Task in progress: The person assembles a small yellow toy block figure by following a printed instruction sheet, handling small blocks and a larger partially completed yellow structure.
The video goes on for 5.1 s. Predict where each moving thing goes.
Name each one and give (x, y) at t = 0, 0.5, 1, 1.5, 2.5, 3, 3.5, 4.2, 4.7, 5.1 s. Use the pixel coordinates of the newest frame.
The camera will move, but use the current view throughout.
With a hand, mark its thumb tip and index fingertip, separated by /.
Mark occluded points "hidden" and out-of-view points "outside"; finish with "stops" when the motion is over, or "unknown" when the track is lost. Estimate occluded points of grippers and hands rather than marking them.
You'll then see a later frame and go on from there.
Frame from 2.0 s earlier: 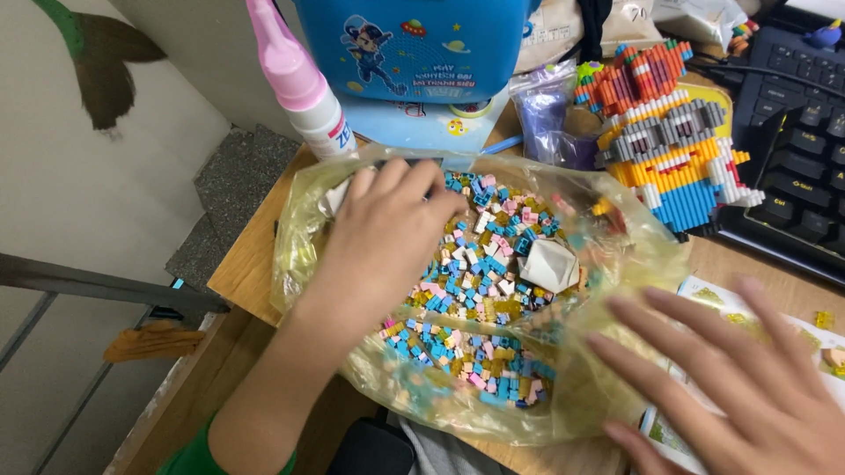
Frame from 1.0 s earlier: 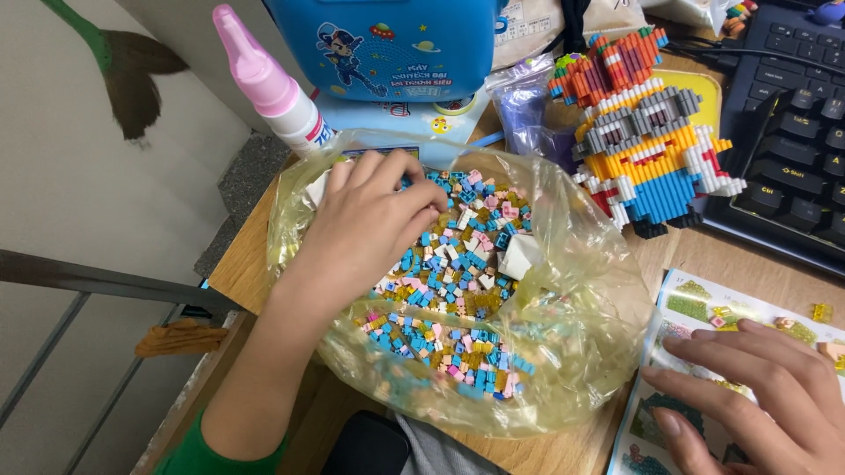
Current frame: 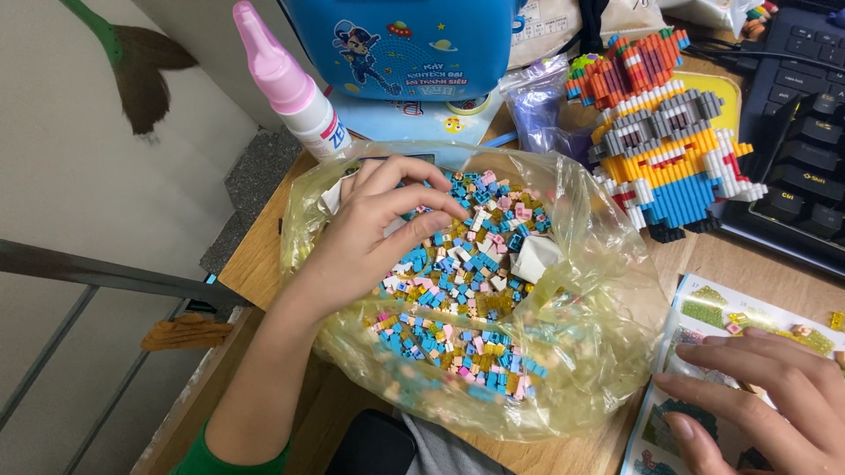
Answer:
left hand: (445, 218)/(462, 220) (454, 216)/(463, 203) (473, 208)/(470, 200) (462, 225)/(452, 214) (476, 221)/(485, 221) (472, 224)/(488, 233) (476, 197)/(480, 186) (482, 183)/(483, 166) (467, 185)/(464, 194) (487, 216)/(482, 211)
right hand: (668, 409)/(666, 374) (673, 411)/(662, 377) (669, 412)/(659, 381) (670, 413)/(659, 383) (666, 415)/(654, 389) (663, 414)/(653, 391) (663, 416)/(652, 389) (662, 421)/(650, 393) (660, 419)/(649, 391) (691, 412)/(665, 388)

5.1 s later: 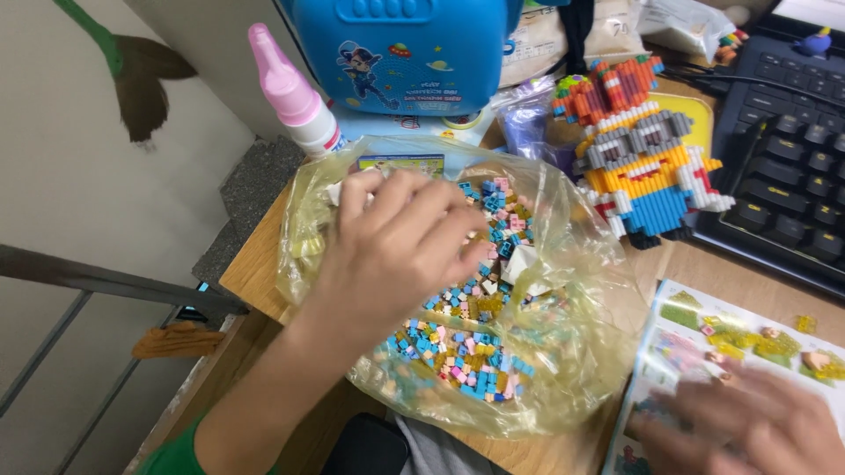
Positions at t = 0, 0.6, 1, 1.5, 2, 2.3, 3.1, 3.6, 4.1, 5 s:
small translucent yellow block: hidden hidden hidden hidden hidden hidden (490, 278) (499, 329) (592, 417) (682, 393)
left hand: (485, 230)/(481, 225) (711, 343)/(698, 368) (513, 233)/(515, 206) (451, 278)/(447, 239) (463, 277)/(470, 252) (437, 224)/(444, 207) (480, 282)/(492, 273) (495, 340)/(500, 317) (588, 423)/(583, 401) outside
right hand: (680, 422)/(656, 398) outside outside outside/(611, 453) (575, 442)/(585, 338) (580, 435)/(589, 345) (583, 435)/(589, 358) (587, 434)/(589, 358) outside/(604, 439) outside

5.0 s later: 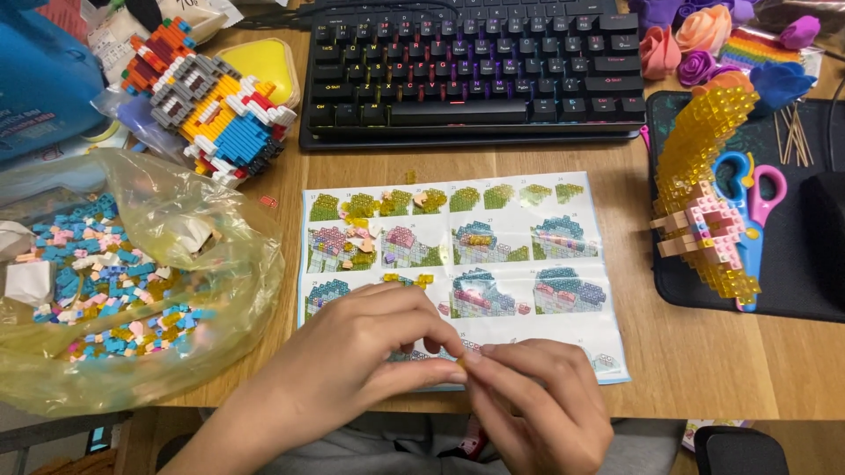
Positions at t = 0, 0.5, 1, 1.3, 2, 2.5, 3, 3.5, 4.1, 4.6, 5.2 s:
small translucent yellow block: (419, 301) (461, 275) (472, 266) (474, 272) (476, 273) (477, 274) stops
translucent yellow block strip: (478, 240) (478, 240) (490, 237) (493, 228) (472, 243) (464, 245) (462, 249) (461, 250) (461, 250) stops
left hand: (458, 375)/(458, 356) (455, 285)/(455, 271) (469, 274)/(467, 264) (471, 276)/(471, 264) (467, 274)/(462, 268) (468, 272)/(461, 272) (469, 274)/(463, 271) (470, 272)/(462, 274) (469, 273)/(467, 271) (472, 277)/(470, 269) (478, 279)/(468, 270)
right hand: (465, 362)/(473, 354) (520, 312)/(520, 264) (513, 274)/(505, 254) (520, 280)/(523, 260) (497, 284)/(492, 264) (492, 282)/(488, 263) (489, 281)/(487, 265) (492, 282)/(487, 267) (490, 281)/(487, 267) (490, 280)/(490, 265) (493, 281)/(494, 268)

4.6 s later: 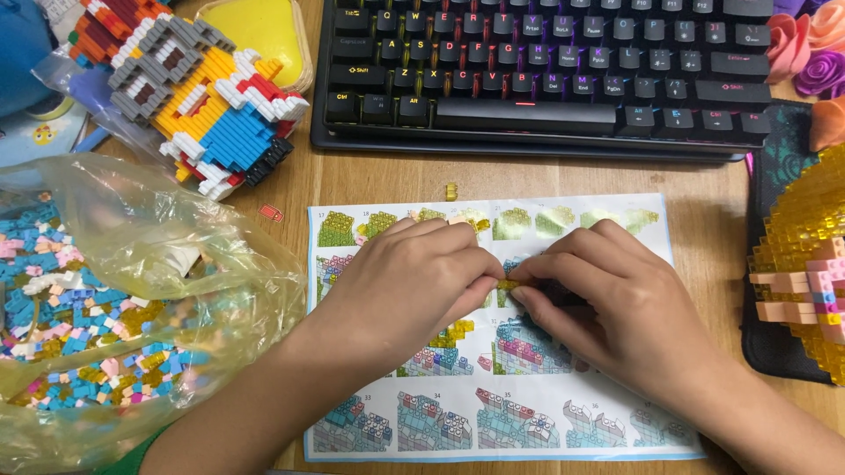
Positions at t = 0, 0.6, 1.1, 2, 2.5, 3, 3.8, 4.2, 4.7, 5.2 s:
left hand: (494, 286)/(491, 275) (501, 288)/(489, 277) (499, 284)/(488, 277) (498, 284)/(489, 279) (496, 284)/(490, 275) (494, 269)/(495, 271) (491, 262)/(493, 269) (490, 261)/(490, 272) (492, 271)/(492, 271) (493, 273)/(489, 272)

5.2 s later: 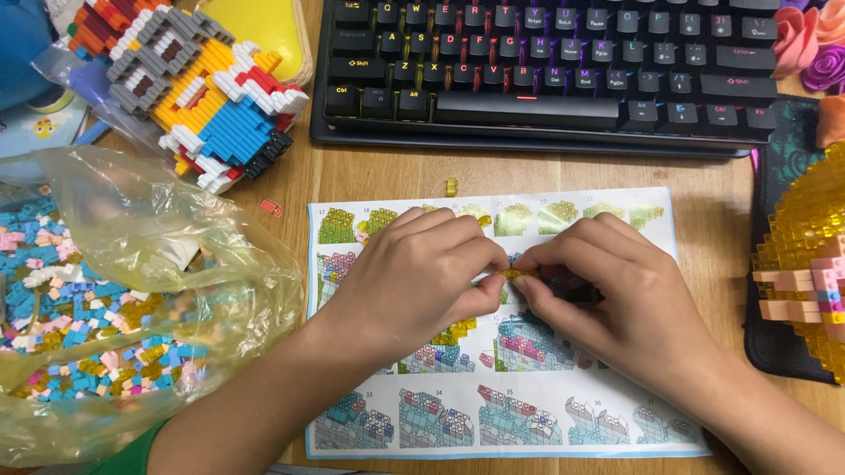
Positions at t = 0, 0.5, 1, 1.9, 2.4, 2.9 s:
translucent yellow block strip: (514, 273) (514, 273) (536, 271) (528, 274) (527, 275) (544, 268)
left hand: (494, 270)/(490, 269) (492, 270)/(490, 268) (492, 270)/(495, 267) (509, 262)/(507, 263) (514, 265)/(507, 266) (533, 270)/(521, 274)
right hand: (519, 283)/(520, 270) (520, 283)/(521, 268) (543, 286)/(545, 267) (546, 291)/(540, 270) (544, 291)/(541, 272) (549, 282)/(541, 258)

